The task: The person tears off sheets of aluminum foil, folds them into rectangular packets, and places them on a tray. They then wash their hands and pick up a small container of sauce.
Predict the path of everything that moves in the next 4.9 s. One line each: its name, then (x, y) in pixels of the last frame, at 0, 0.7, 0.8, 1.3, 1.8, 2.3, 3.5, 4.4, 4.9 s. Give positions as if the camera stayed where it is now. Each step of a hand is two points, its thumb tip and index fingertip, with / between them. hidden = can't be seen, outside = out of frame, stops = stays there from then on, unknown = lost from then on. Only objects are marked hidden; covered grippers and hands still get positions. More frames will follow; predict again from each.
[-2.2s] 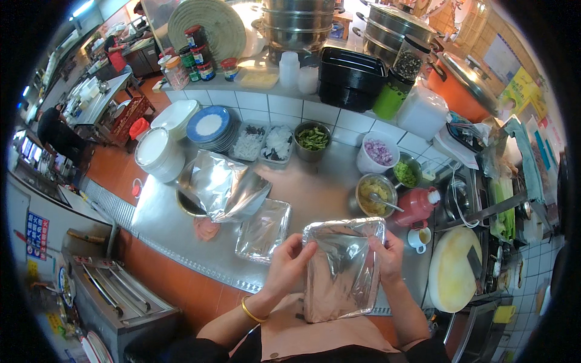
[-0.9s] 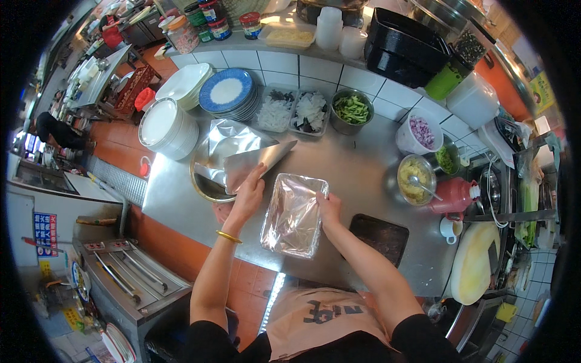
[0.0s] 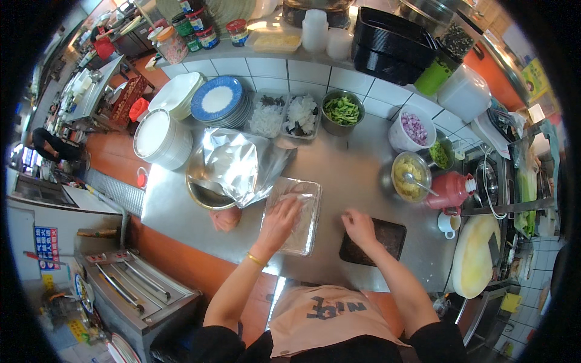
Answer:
dark rectangular baking tray: (375, 242) hidden hidden hidden hidden hidden (386, 261) (403, 243) (407, 231)
aluminum foil sheet: (243, 165) (368, 224) (372, 240) (376, 248) (375, 249) (374, 247) (382, 258) (404, 235) (402, 214)
left hand: (291, 217)/(294, 203) (374, 281)/(383, 262) (378, 278)/(385, 262) (369, 240)/(379, 224) (369, 237)/(379, 223) (362, 226)/(370, 218) (408, 237)/(414, 236) (432, 214)/(486, 198) (386, 189)/(417, 178)
right hand: (343, 217)/(346, 211) (397, 240)/(396, 243) (401, 247)/(401, 251) (406, 249)/(410, 247) (392, 233)/(391, 224) (394, 230)/(395, 224) (415, 255)/(420, 244) (436, 195)/(449, 168) (452, 197)/(470, 167)

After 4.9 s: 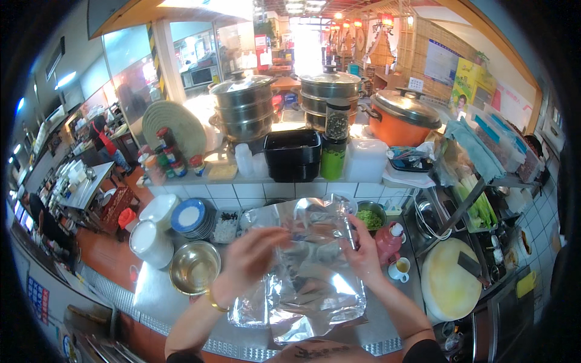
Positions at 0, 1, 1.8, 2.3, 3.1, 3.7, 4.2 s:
dark rectangular baking tray: (313, 277) (301, 297) (301, 281) (287, 274) (315, 268) (303, 333) (301, 339)
aluminum foil sheet: (309, 268) (301, 297) (301, 285) (303, 277) (313, 263) (302, 331) (297, 336)
left hand: (269, 247)/(280, 234) (318, 243)/(317, 231) (281, 243)/(278, 245) (315, 240)/(308, 230) (268, 276)/(274, 256) (299, 316)/(300, 308) (300, 318)/(295, 312)
right hand: (342, 242)/(348, 215) (323, 258)/(326, 239) (341, 250)/(342, 247) (319, 244)/(326, 234) (345, 240)/(346, 224) (328, 310)/(329, 298) (330, 313)/(332, 306)

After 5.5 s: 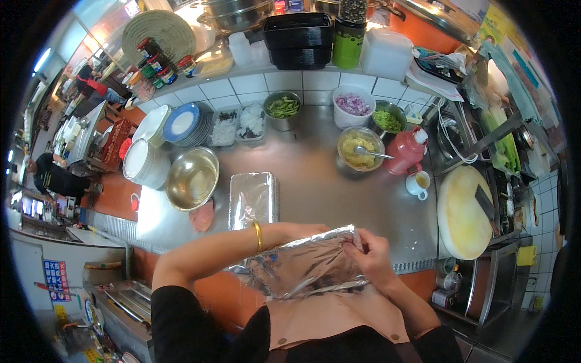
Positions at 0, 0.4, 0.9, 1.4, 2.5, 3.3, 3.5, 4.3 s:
dark rectangular baking tray: (309, 266) (324, 254) (313, 254) (337, 229) (325, 233) (319, 237) (317, 236) (325, 238)
aluminum foil sheet: (306, 266) (320, 254) (308, 254) (331, 220) (324, 227) (318, 229) (315, 232) (326, 235)
left hand: (338, 244)/(343, 243) (301, 230)/(302, 225) (288, 232)/(284, 232) (318, 230)/(330, 209) (269, 186)/(272, 187) (268, 160)/(286, 153) (299, 181)/(337, 176) (314, 178)/(306, 171)
right hand: (345, 246)/(349, 233) (362, 238)/(360, 243) (355, 226)/(361, 219) (332, 193)/(328, 169) (353, 214)/(353, 185) (344, 222)/(339, 191) (339, 224)/(332, 195) (345, 218)/(340, 195)

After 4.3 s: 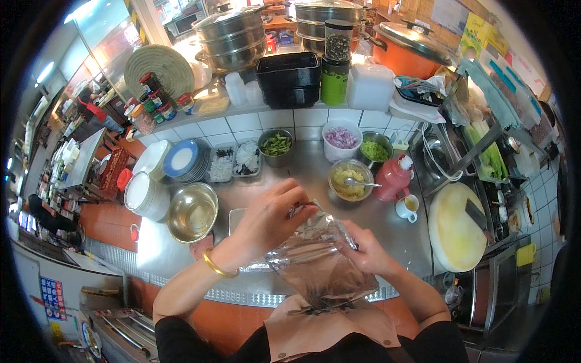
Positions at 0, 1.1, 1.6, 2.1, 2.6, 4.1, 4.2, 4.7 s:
dark rectangular baking tray: (320, 263) (323, 270) (328, 263) (322, 262) (259, 242) (258, 242) (258, 242) (254, 245)
left hand: (306, 211)/(299, 205) (337, 227)/(338, 239) (306, 211)/(327, 214) (280, 246)/(298, 240) (233, 246)/(233, 246) (234, 222)/(235, 221) (232, 229)/(234, 232) (231, 237)/(237, 248)
right hand: (337, 245)/(331, 224) (344, 255)/(343, 231) (349, 243)/(344, 223) (335, 231)/(338, 237) (273, 221)/(275, 229) (278, 225)/(286, 231) (279, 228)/(285, 236) (268, 239)/(277, 249)

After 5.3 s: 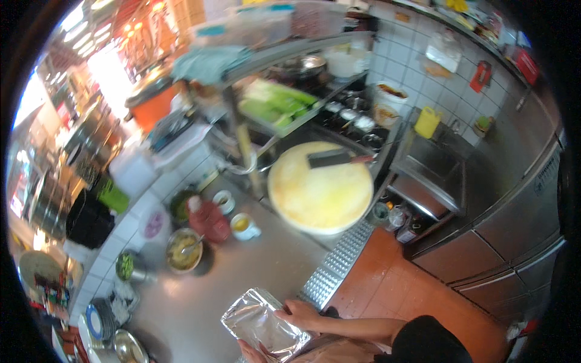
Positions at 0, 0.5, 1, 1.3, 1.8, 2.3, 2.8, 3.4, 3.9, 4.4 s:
dark rectangular baking tray: (266, 327) (362, 220) (407, 103) (393, 46) (351, 18) (353, 14) (353, 10) (346, 8) (348, 15) (342, 11)
left hand: (239, 341)/(245, 335) (324, 237)/(325, 237) (385, 109)/(383, 115) (379, 43)/(376, 50) (349, 19)/(348, 21) (351, 22)/(339, 20) (352, 29)/(340, 28) (361, 39)/(359, 27) (340, 16)/(349, 3) (335, 12)/(342, 3)
right hand: (274, 312)/(287, 312) (380, 212)/(383, 223) (418, 105)/(414, 117) (400, 45)/(398, 53) (350, 15)/(351, 18) (376, 16)/(367, 16) (371, 16)/(365, 9) (357, 14)/(354, 8) (347, 21)/(351, 6) (343, 17)/(346, 3)

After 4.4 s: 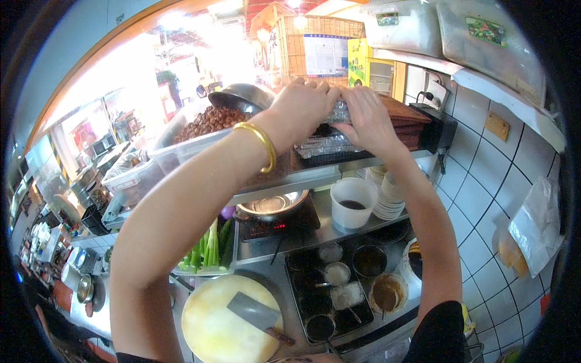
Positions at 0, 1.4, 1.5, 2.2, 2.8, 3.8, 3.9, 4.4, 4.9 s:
dark rectangular baking tray: (337, 111) (325, 102) (324, 102) (315, 108) (235, 172) hidden hidden hidden hidden
pink cloth: (89, 309) (89, 309) (89, 309) (89, 309) (89, 309) (89, 309) (89, 309) (89, 308) (105, 301)
left hand: (308, 117)/(326, 95) (321, 140)/(333, 115) (322, 138)/(336, 111) (294, 306)/(301, 289) (226, 354)/(228, 345) (153, 352)/(149, 343) (139, 348)/(132, 339) (94, 317)/(90, 309) (115, 313)/(113, 308)
right hand: (337, 125)/(341, 93) (365, 110)/(365, 95) (365, 111)/(368, 92) (326, 118)/(327, 95) (234, 290)/(226, 257) (200, 360)/(198, 352) (192, 358)/(189, 349) (146, 351)/(148, 347) (129, 336)/(133, 335)

